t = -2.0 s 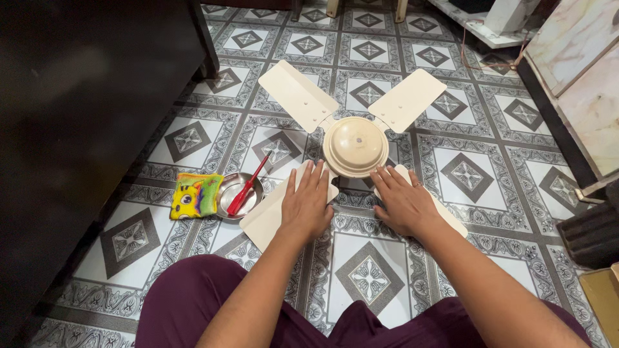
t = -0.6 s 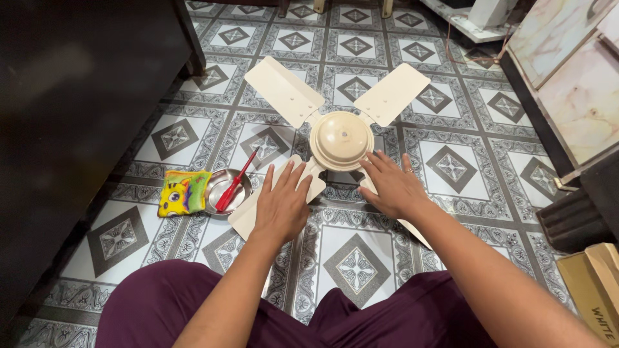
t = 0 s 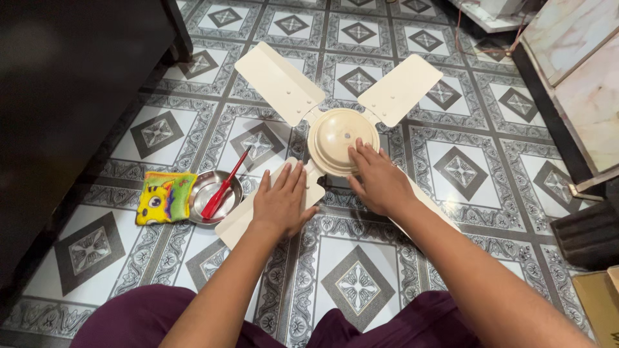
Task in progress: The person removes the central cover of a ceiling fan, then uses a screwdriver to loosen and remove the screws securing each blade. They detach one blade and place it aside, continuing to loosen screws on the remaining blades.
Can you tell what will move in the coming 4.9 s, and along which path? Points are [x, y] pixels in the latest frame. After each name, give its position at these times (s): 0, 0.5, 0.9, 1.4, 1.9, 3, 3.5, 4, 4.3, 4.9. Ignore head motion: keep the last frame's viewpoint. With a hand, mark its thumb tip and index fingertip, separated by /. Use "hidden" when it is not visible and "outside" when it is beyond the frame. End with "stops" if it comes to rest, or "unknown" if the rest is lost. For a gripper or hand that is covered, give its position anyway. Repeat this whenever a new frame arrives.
left hand: [317, 208]/[303, 168] [320, 188]/[314, 148] [364, 178]/[352, 143] [363, 189]/[347, 149] [344, 195]/[342, 152] [291, 174]/[295, 152] [310, 168]/[292, 143] [329, 140]/[307, 153] [323, 127]/[307, 130] [325, 130]/[319, 132]
right hand: [349, 176]/[352, 146] [364, 175]/[356, 144] [367, 180]/[356, 144] [372, 191]/[355, 146] [382, 185]/[374, 151] [360, 170]/[349, 162] [360, 165]/[382, 137] [371, 135]/[390, 135] [383, 120]/[404, 128] [358, 110]/[363, 132]

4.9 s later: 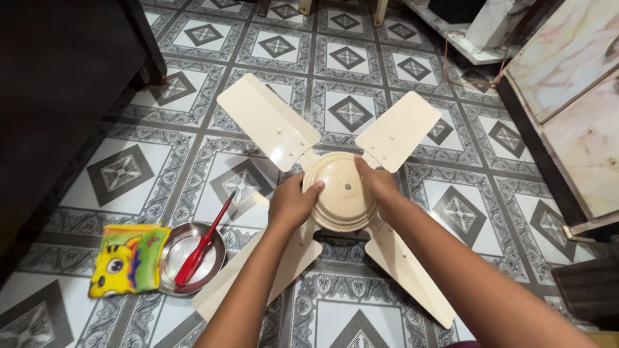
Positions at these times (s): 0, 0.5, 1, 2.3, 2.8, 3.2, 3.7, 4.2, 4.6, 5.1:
left hand: [322, 183]/[314, 183] [325, 195]/[313, 169] [328, 210]/[327, 170] [290, 156]/[282, 164] [282, 176]/[285, 183] [277, 190]/[274, 182] [227, 208]/[229, 188] [218, 242]/[221, 213] [233, 238]/[240, 210] [312, 195]/[298, 202]
right hand: [357, 158]/[361, 178] [330, 197]/[329, 168] [389, 219]/[388, 183] [359, 165]/[360, 184] [365, 166]/[368, 176] [376, 179]/[375, 167] [356, 232]/[366, 173] [356, 242]/[361, 179] [357, 235]/[364, 180] [369, 179]/[383, 191]

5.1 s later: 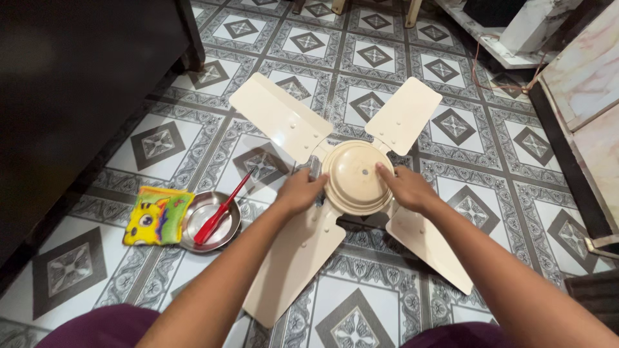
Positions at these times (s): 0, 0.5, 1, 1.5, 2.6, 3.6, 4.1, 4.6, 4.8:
cream four-blade ceiling fan: [357, 177] [360, 178] [362, 180] [368, 188] [431, 129] [408, 129] [382, 155] [366, 159] [363, 160]
left hand: [325, 176]/[313, 183] [355, 167]/[335, 177] [351, 169]/[332, 177] [353, 168]/[347, 175] [429, 94]/[372, 112] [392, 117]/[387, 125] [375, 152]/[355, 145] [347, 162]/[345, 160] [344, 165]/[343, 167]
right hand: [380, 167]/[393, 182] [361, 159]/[372, 176] [366, 159]/[373, 180] [388, 159]/[375, 169] [477, 97]/[460, 125] [421, 116]/[432, 117] [395, 157]/[395, 154] [372, 172]/[378, 166] [368, 173]/[366, 168]

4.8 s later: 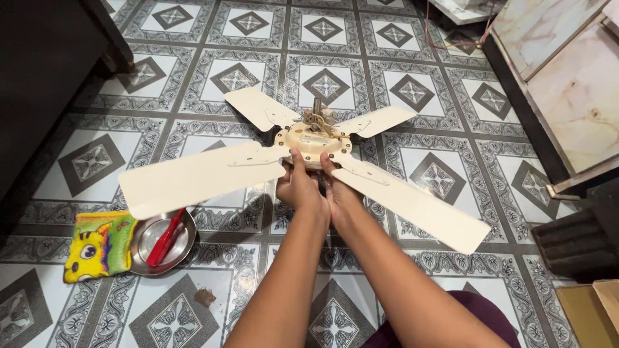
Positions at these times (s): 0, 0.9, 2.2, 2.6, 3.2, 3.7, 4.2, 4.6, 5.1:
cream four-blade ceiling fan: [313, 144] [316, 154] [295, 180] [283, 183] [301, 179] [306, 171] [303, 179] [296, 187] [295, 190]
red screwdriver: [172, 227] [172, 227] [172, 227] [156, 221] [173, 258] [188, 290] [196, 274] [206, 234] [245, 206]
left hand: [294, 153]/[295, 155] [301, 175]/[299, 176] [140, 220]/[152, 196] [171, 261]/[184, 250] [175, 251]/[190, 208] [170, 276]/[168, 226] [172, 265]/[184, 254] [184, 236]/[193, 233] [251, 218]/[249, 208]
right hand: [323, 157]/[323, 152] [328, 190]/[327, 184] [222, 215]/[212, 203] [201, 248]/[215, 229] [292, 253]/[283, 227] [349, 232]/[325, 212] [299, 234]/[284, 205] [277, 256]/[283, 231] [262, 234]/[259, 240]

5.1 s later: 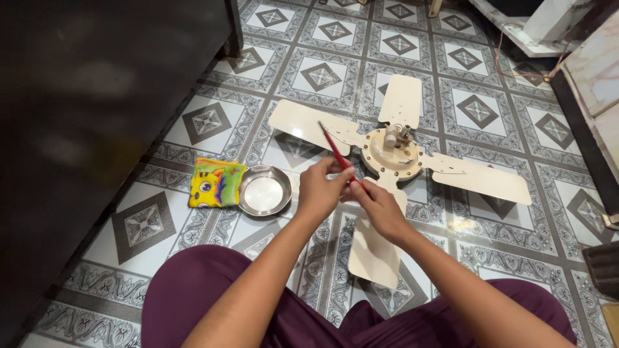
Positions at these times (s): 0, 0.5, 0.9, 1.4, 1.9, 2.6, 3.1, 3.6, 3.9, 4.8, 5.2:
cream four-blade ceiling fan: [392, 153] [387, 153] [397, 147] [394, 166] [391, 169] [391, 169] [391, 169] [391, 169] [391, 169] [394, 163] [393, 164]
red screwdriver: [342, 162] [417, 169] [418, 190] [417, 217] [414, 191] [370, 188] [386, 183] [386, 176] [416, 165] [439, 159] [429, 161]
yellow and green cartoon cloth: [216, 184] [216, 184] [216, 184] [216, 184] [216, 184] [216, 184] [222, 181] [274, 172] [241, 175] stops
small steel bowl: [263, 191] [263, 191] [263, 191] [263, 191] [263, 191] [263, 191] [263, 191] [263, 191] [235, 186] [231, 190] [231, 190]
left hand: [354, 168]/[349, 163] [351, 189]/[340, 178] [367, 200]/[360, 195] [382, 235]/[375, 233] [297, 202]/[298, 175] [282, 187]/[257, 169] [231, 187]/[220, 192] [295, 195]/[278, 175] [267, 198]/[256, 181] [373, 208]/[367, 192] [373, 212]/[368, 197]
right hand: [355, 184]/[344, 193] [420, 187]/[424, 190] [407, 201]/[407, 213] [404, 236]/[424, 245] [412, 201]/[427, 221] [378, 196]/[384, 201] [392, 193]/[393, 180] [392, 185]/[392, 175] [428, 164]/[425, 164] [446, 141]/[442, 153] [435, 142]/[435, 157]

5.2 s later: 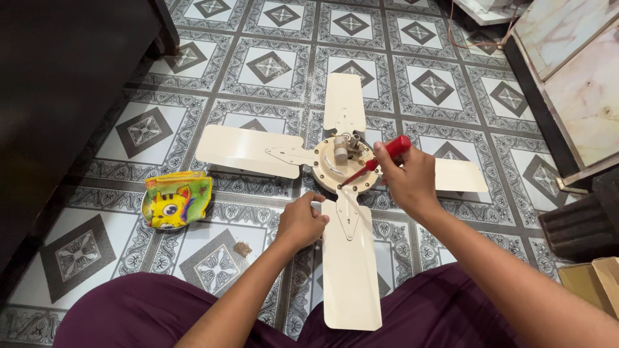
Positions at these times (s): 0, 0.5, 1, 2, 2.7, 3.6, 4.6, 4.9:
red screwdriver: [372, 164] [361, 159] [355, 170] [349, 182] [334, 184] [337, 189] [352, 187] [352, 187]
left hand: [327, 220]/[321, 202] [330, 223]/[323, 205] [328, 230]/[325, 204] [327, 232]/[326, 208] [328, 236]/[326, 210] [324, 229]/[326, 206] [334, 205]/[329, 178] [332, 205]/[329, 178]
right hand: [376, 145]/[380, 158] [359, 148]/[375, 136] [355, 172]/[357, 161] [348, 177]/[359, 167] [328, 157]/[337, 159] [345, 164]/[344, 167] [368, 174]/[363, 171] [368, 178]/[370, 181]

